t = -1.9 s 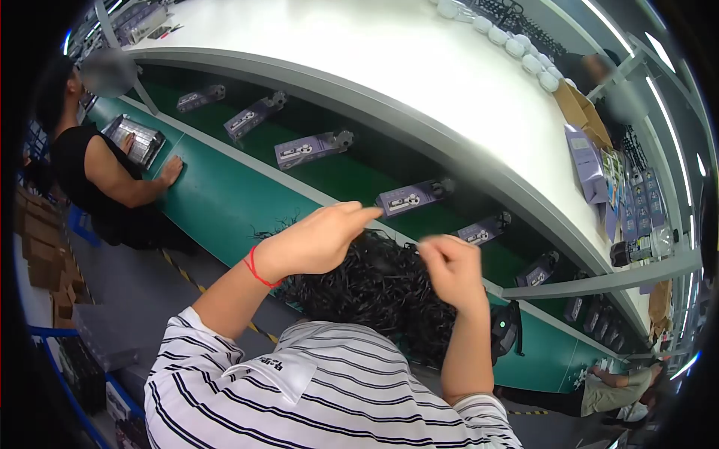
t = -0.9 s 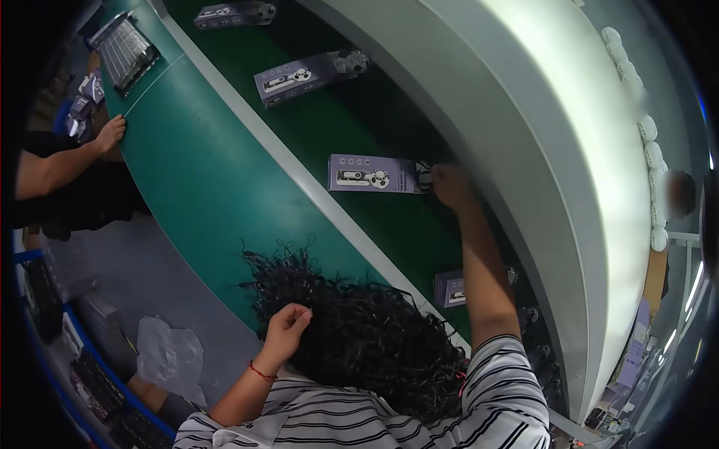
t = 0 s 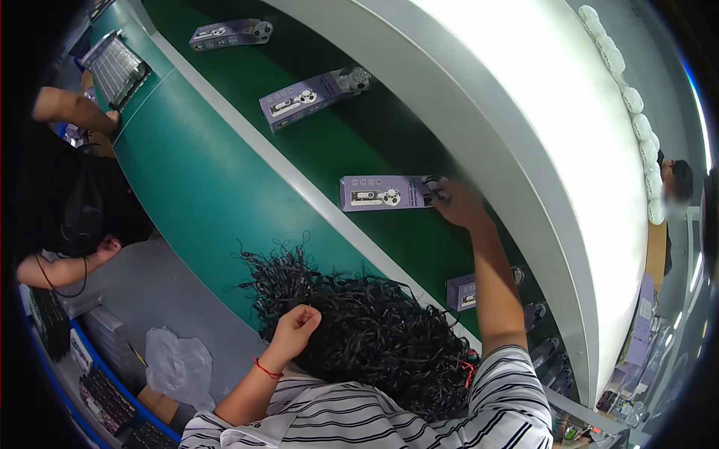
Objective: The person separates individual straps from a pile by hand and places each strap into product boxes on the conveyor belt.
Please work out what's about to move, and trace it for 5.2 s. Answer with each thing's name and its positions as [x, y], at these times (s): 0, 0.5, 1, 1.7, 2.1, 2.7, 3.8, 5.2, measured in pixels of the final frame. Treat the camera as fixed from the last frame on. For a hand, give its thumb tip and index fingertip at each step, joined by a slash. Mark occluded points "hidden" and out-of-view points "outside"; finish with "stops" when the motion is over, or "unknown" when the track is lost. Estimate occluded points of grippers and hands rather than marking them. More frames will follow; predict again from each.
black strap: hidden hidden hidden outside outside hidden outside [303, 382]
left hand: [319, 317]/[319, 317] [315, 308]/[314, 300] [363, 325]/[365, 322] outside [319, 439]/[312, 411] outside outside [299, 425]/[320, 431]
right hand: [440, 197]/[440, 185] [469, 254]/[473, 247] [444, 397]/[444, 392] outside/[406, 443] unknown

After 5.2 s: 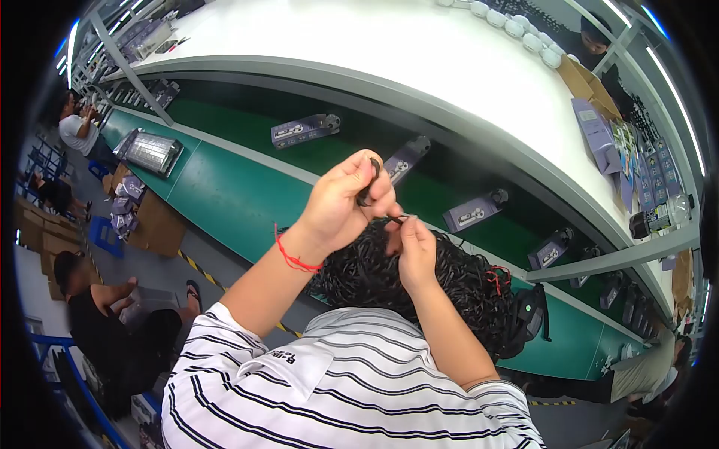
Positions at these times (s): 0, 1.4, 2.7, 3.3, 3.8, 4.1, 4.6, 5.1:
black strap: hidden hidden hidden [238, 153] [283, 183] [293, 198] [298, 206] [328, 181]
left hand: [367, 153]/[379, 167] [353, 220]/[354, 213] [393, 230]/[389, 228] [165, 88]/[173, 97] [176, 147]/[178, 153] [240, 185]/[239, 189] [293, 198]/[294, 206] [320, 185]/[326, 187]
right hand: [403, 226]/[377, 229] [430, 127]/[419, 130] [448, 250]/[442, 251] [346, 204]/[344, 217] [393, 203]/[397, 213] [367, 202]/[372, 214] [302, 181]/[300, 198] [353, 144]/[347, 162]

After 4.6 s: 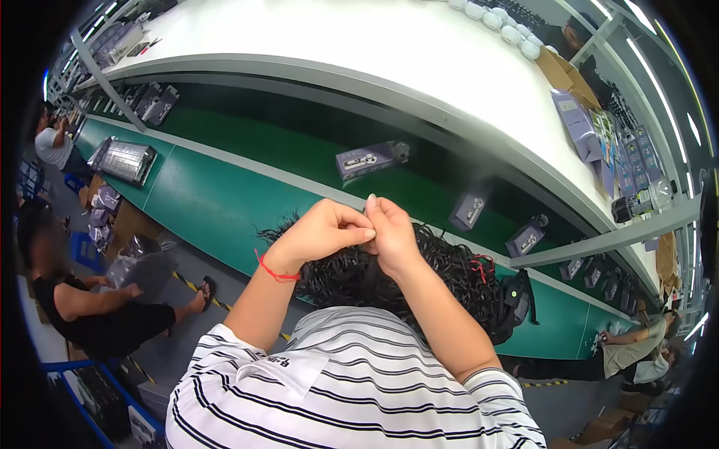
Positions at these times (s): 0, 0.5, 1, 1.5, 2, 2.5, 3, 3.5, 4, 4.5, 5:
black strap: [368, 230] [403, 198] [413, 177] [423, 169] hidden hidden hidden hidden hidden hidden hidden
black strap: hidden hidden hidden hidden hidden hidden hidden [412, 224] [353, 121] [331, 197] [359, 223]
left hand: [365, 220]/[363, 230] [390, 203]/[393, 205] [412, 154]/[412, 162] [420, 184]/[425, 172] [358, 233]/[360, 229] [357, 237]/[358, 234] [382, 233]/[382, 229] [405, 221]/[399, 226] [271, 83]/[282, 97] [247, 165]/[244, 160] [275, 200]/[279, 190]
right hand: [371, 198]/[368, 219] [438, 156]/[430, 177] [446, 180]/[437, 181] [433, 169]/[423, 167] [446, 150]/[439, 151] [460, 149]/[454, 150] [471, 231]/[465, 235] [438, 230]/[434, 226] [434, 178]/[420, 195] [408, 229]/[413, 249] [427, 258]/[428, 274]

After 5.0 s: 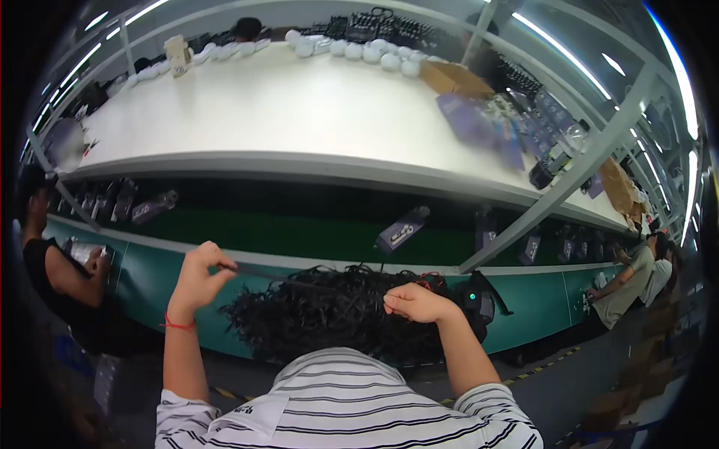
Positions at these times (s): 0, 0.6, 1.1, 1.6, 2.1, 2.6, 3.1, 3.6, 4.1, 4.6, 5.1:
black strap: [309, 285] [304, 282] [287, 277] [308, 294] [286, 309] hidden hidden hidden hidden hidden hidden
left hand: [228, 280]/[229, 271] [254, 281]/[260, 272] [280, 285]/[292, 279] [301, 307]/[301, 324] [287, 296]/[298, 303] [309, 333]/[302, 340] [304, 320]/[305, 326] [289, 325]/[287, 336] [231, 296]/[230, 301] [187, 302]/[174, 302] [180, 299]/[168, 299]
right hand: [386, 299]/[393, 314] [360, 295]/[358, 285] [281, 275]/[284, 287] [305, 268]/[312, 275] [274, 328]/[280, 320] [298, 332]/[285, 320] [294, 319]/[298, 318] [277, 330]/[280, 327] [253, 278]/[262, 280] [215, 192]/[221, 189] [209, 195]/[213, 191]

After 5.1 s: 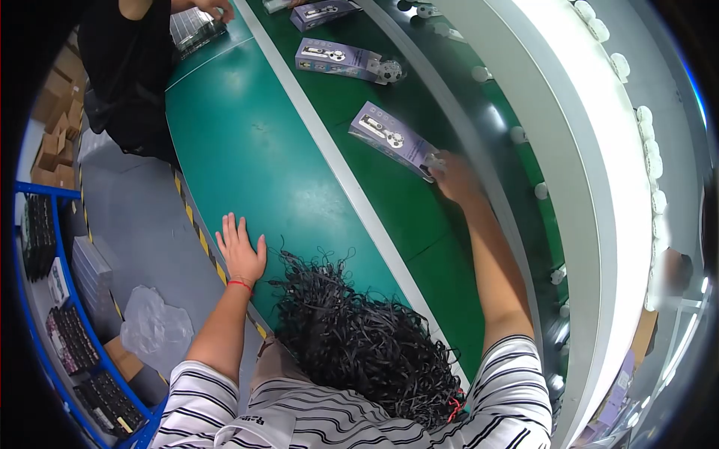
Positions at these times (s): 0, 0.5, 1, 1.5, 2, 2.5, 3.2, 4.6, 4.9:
black strap: hidden hidden hidden hidden outside hidden [411, 392] hidden hidden
left hand: [259, 237]/[241, 218] [247, 228]/[229, 209] [380, 359]/[384, 354] [407, 365]/[411, 363] unknown
right hand: [437, 167]/[443, 166] [448, 186]/[450, 193] [454, 398]/[452, 396] [454, 435]/[453, 430] outside outside [450, 416]/[454, 416] unknown

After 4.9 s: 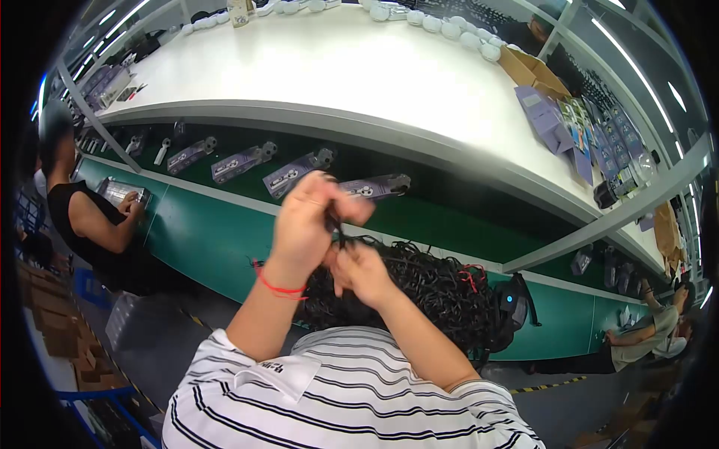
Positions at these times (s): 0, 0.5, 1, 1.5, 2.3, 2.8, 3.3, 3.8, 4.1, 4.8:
black strap: [336, 224] [318, 182] [310, 165] [306, 155] hidden hidden hidden hidden hidden hidden
black strap: hidden hidden hidden hidden [341, 230] [283, 187] [207, 197] [231, 210] [244, 209] [232, 213]
left hand: [328, 188]/[332, 198] [324, 210]/[318, 210] [279, 235]/[277, 229] [261, 235]/[260, 233] [317, 228]/[316, 228] [288, 155]/[291, 158] [147, 149]/[152, 149] [183, 178]/[186, 181] [237, 213]/[241, 199] [218, 213]/[220, 216]
right hand: [343, 251]/[337, 249] [327, 199]/[320, 202] [292, 126]/[295, 124] [307, 157]/[310, 155] [368, 220]/[370, 221] [282, 199]/[287, 191] [285, 194]/[288, 207] [290, 198]/[287, 203] [245, 218]/[248, 204] [243, 216]/[245, 219]

